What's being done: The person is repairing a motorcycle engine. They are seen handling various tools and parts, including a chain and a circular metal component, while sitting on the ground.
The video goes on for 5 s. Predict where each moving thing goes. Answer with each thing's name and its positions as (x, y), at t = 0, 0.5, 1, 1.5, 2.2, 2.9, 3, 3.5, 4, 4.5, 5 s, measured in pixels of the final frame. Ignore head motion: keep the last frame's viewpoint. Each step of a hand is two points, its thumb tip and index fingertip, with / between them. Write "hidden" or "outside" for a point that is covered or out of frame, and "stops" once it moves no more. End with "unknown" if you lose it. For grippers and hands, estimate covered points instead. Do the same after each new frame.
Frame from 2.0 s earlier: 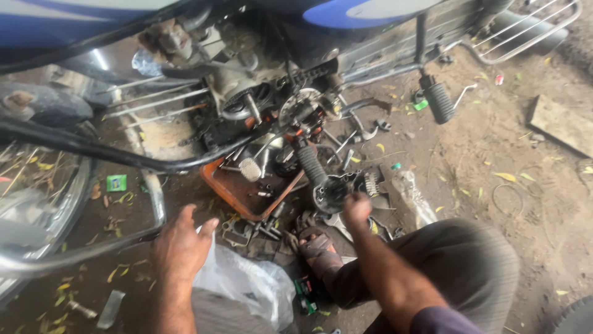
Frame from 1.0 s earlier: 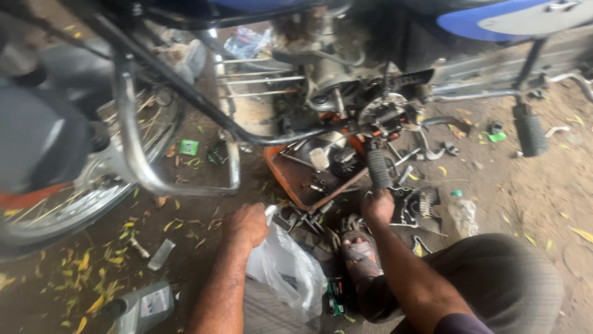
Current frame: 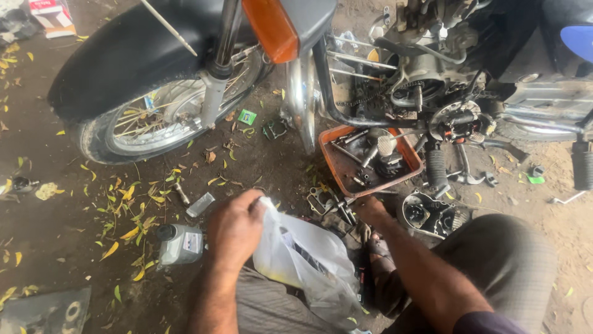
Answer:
white plastic bag: (306, 260) (311, 282) (253, 233) (267, 236) (262, 244) (267, 234) (265, 235) (262, 235) (291, 267) outside outside
clear plastic parts packet with label: hidden hidden hidden hidden hidden hidden hidden hidden (299, 233) (323, 250) (354, 211)
small orange parts packet: hidden hidden hidden hidden hidden hidden hidden hidden hidden (323, 208) (299, 229)
left hand: (262, 205)/(262, 197) (271, 219)/(275, 194) (268, 243)/(283, 224) (245, 256)/(265, 245) (266, 254)/(284, 243) (273, 261)/(286, 245) (279, 264)/(288, 248) (271, 257)/(283, 243) (275, 229)/(280, 219) (315, 217)/(316, 210) (290, 232)/(289, 227)
right hand: (347, 204)/(351, 203) (305, 237)/(301, 235) (281, 250)/(280, 237) (297, 245)/(294, 236) (299, 245)/(299, 236) (317, 247)/(324, 238) (313, 250)/(321, 241) (316, 246)/(322, 237) (309, 217)/(310, 220) (335, 224)/(322, 224) (369, 189)/(365, 191)

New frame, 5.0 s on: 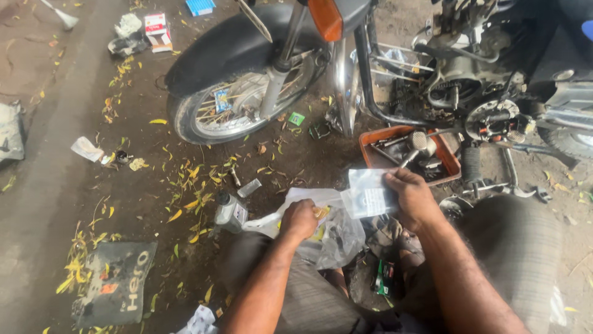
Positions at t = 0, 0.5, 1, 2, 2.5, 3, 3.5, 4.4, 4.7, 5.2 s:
clear plastic parts packet with label: (371, 193) (350, 214) (361, 226) hidden hidden (380, 235) hidden hidden (327, 174) (368, 195)
left hand: (313, 213)/(312, 210) (325, 201)/(347, 201) (351, 223)/(349, 205) (365, 248)/(356, 242) (371, 266)/(366, 262) (364, 234)/(349, 234) (390, 224)/(381, 228) (310, 160)/(315, 168) (296, 153)/(295, 151) (361, 202)/(353, 204)
right hand: (387, 175)/(382, 176) (377, 211)/(375, 218) (389, 221)/(385, 225) (444, 255)/(438, 246) (439, 228)/(439, 219) (390, 224)/(401, 214) (390, 185)/(385, 194) (372, 217)/(371, 222) (384, 225)/(390, 196) (388, 189)/(386, 181)

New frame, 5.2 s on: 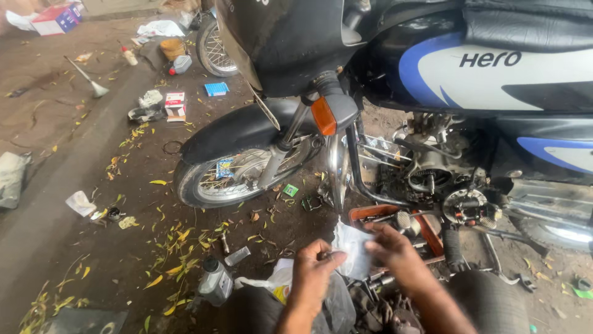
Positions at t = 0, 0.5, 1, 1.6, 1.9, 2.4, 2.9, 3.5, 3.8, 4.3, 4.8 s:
clear plastic parts packet with label: (352, 250) (346, 254) (350, 249) (363, 244) (367, 243) (407, 266) hidden hidden hidden hidden hidden
round black oil seal: hidden hidden hidden (348, 251) (353, 261) (327, 253) (325, 244) (309, 246) (310, 247) (311, 251) (278, 225)
left hand: (346, 257)/(339, 259) (343, 262)/(340, 271) (348, 250)/(352, 233) (336, 244)/(348, 235) (342, 247)/(351, 241) (319, 244)/(328, 236) (314, 227)/(323, 225) (310, 233)/(311, 230) (311, 236)/(313, 233) (313, 240)/(315, 238) (280, 229)/(274, 215)
right hand: (369, 246)/(368, 239) (355, 261)/(355, 266) (350, 245)/(351, 233) (370, 236)/(372, 232) (366, 225)/(365, 224) (388, 236)/(387, 231) (351, 248)/(347, 241) (423, 180)/(426, 180) (424, 178)/(426, 180) (418, 181)/(425, 179) (411, 198)/(414, 192)

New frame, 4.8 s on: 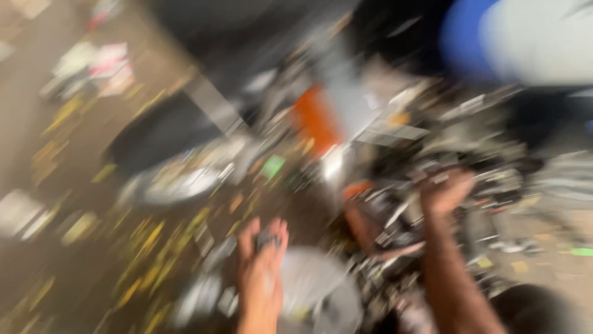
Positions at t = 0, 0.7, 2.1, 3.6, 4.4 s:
white plastic bag: (310, 288) (310, 288) (312, 280) (298, 301) (301, 296)
round black oil seal: (267, 241) outside hidden hidden hidden
left hand: (270, 248)/(259, 227) outside (280, 306)/(278, 271) (311, 333)/(321, 292) (294, 327)/(310, 286)
right hand: (428, 177)/(433, 171) (291, 320)/(271, 302) (361, 316)/(362, 290) (306, 311)/(316, 292) (322, 304)/(313, 291)

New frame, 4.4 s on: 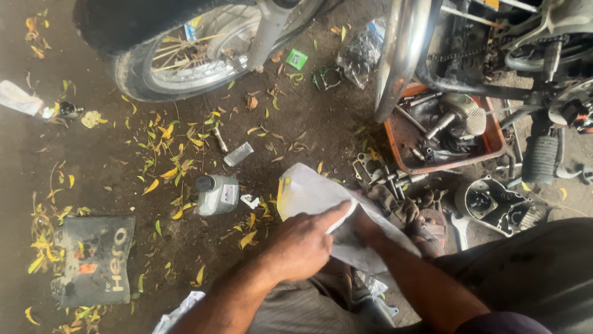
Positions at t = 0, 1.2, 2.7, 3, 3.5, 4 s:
white plastic bag: (329, 209) (339, 210) (405, 271) stops
small orange parts packet: hidden hidden (509, 314) (531, 329) outside outside
left hand: (327, 237)/(346, 198) (319, 234)/(337, 194) (505, 317)/(492, 318) outside outside (531, 292)/(523, 283)
right hand: (344, 219)/(335, 207) (350, 199)/(348, 196) (528, 327)/(534, 324) outside outside outside

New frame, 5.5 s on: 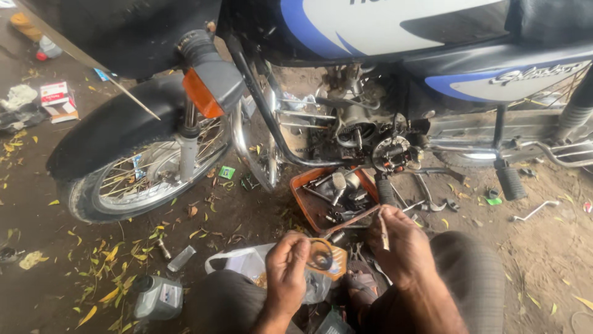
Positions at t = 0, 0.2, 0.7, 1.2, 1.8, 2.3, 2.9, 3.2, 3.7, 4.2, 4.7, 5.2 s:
small orange parts packet: (326, 259) (336, 278) (332, 285) (332, 283) (329, 281) (333, 267) (331, 252) (332, 259) (328, 260) (318, 258) (314, 251) hidden
thin black rubber O-ring: hidden hidden hidden hidden hidden hidden hidden hidden hidden (335, 263) (349, 253) (342, 237)
left hand: (306, 243)/(313, 243) (328, 253)/(335, 253) (336, 254)/(340, 258) (334, 257)/(338, 253) (326, 257)/(333, 263) (318, 248)/(325, 248) (315, 245)/(327, 249) (331, 257)/(337, 249) (328, 256)/(322, 267) (312, 250)/(321, 254) (299, 244)/(303, 250) (311, 240)/(327, 239)
right hand: (386, 208)/(379, 210) (371, 216)/(366, 220) (339, 250)/(333, 239) (340, 254)/(338, 246) (333, 261)/(332, 251) (341, 254)/(335, 248) (340, 242)/(338, 234) (337, 243)/(334, 242) (340, 245)/(333, 242) (335, 243)/(324, 244) (353, 235)/(346, 246) (353, 234)/(337, 241)

